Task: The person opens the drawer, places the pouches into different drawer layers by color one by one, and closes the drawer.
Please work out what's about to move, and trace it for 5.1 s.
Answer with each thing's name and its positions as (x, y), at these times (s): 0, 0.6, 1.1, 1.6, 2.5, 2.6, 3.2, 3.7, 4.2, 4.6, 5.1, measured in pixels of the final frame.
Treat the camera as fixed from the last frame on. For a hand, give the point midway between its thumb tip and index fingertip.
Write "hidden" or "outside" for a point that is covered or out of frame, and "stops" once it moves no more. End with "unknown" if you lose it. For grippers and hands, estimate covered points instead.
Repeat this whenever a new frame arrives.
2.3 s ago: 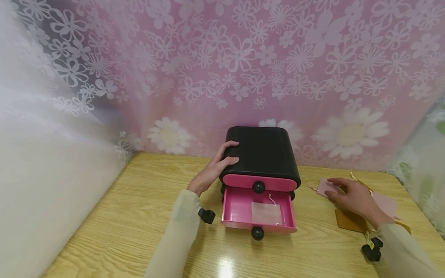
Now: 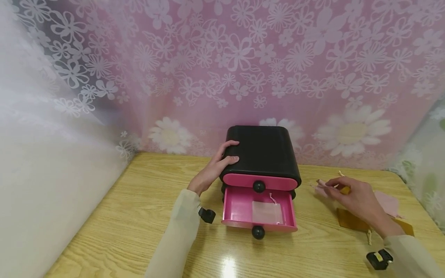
pink drawstring pouch: (325, 190) (322, 191) (321, 198) (316, 202) (299, 206) (296, 206) (285, 207) (277, 207) (269, 207) (264, 207) (262, 205)
right hand: (330, 188) (329, 191) (327, 195) (326, 204) (309, 208) (306, 209) (294, 209) (284, 209) (276, 210) (272, 210) (271, 209)

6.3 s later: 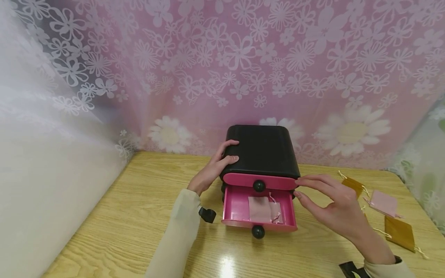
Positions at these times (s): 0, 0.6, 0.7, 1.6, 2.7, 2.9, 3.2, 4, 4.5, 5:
right hand: (302, 191) (323, 188) (327, 188) (361, 187) (382, 192) (385, 192) (392, 191) (390, 196) (386, 200) (383, 199)

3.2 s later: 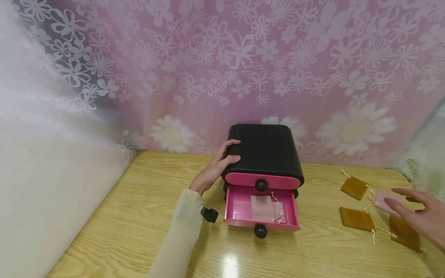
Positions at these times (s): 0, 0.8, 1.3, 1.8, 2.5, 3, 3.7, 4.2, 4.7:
pink drawstring pouch: (388, 202) (387, 202) (385, 202) (383, 202) (381, 198) (378, 191) (368, 185) (361, 186) (355, 191)
right hand: (397, 191) (395, 196) (391, 199) (387, 198) (389, 190) (387, 185) (376, 180) (371, 181) (363, 186)

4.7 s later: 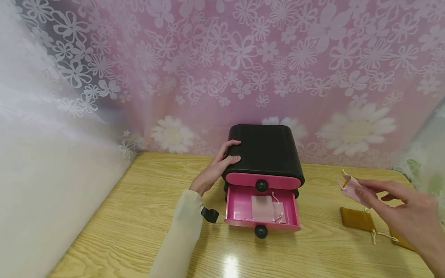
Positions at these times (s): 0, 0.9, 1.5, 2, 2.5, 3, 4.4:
pink drawstring pouch: (355, 190) (336, 201) (321, 205) (310, 206) (298, 205) (287, 205) (266, 204)
right hand: (364, 186) (344, 201) (330, 208) (318, 207) (306, 206) (294, 205) (273, 207)

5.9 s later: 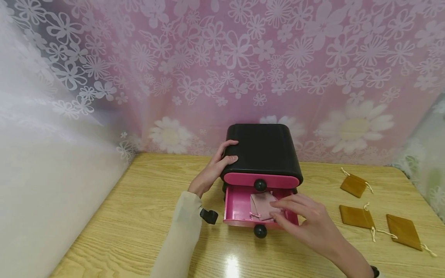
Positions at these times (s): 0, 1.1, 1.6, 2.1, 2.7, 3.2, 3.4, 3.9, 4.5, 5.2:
pink drawer with black knob: (261, 212) (261, 212) (261, 212) (261, 212) (260, 209) (260, 207) (260, 206) (261, 204) (261, 202) (260, 199)
right hand: (274, 213) (274, 240) (267, 236) (266, 236) (267, 231) (268, 227) (268, 226) (268, 221) (267, 217) (267, 210)

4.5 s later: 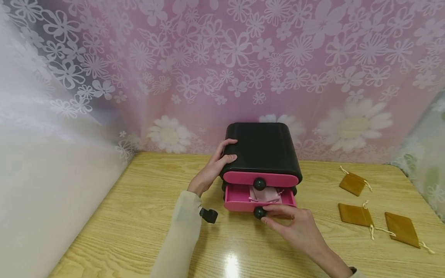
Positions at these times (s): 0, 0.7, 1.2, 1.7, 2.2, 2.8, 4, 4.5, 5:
pink drawer with black knob: (260, 201) (259, 197) (259, 196) (259, 192) stops
right hand: (267, 216) (267, 209) (266, 203) (265, 198) (265, 198) (268, 204) (263, 210) (262, 215) (261, 216)

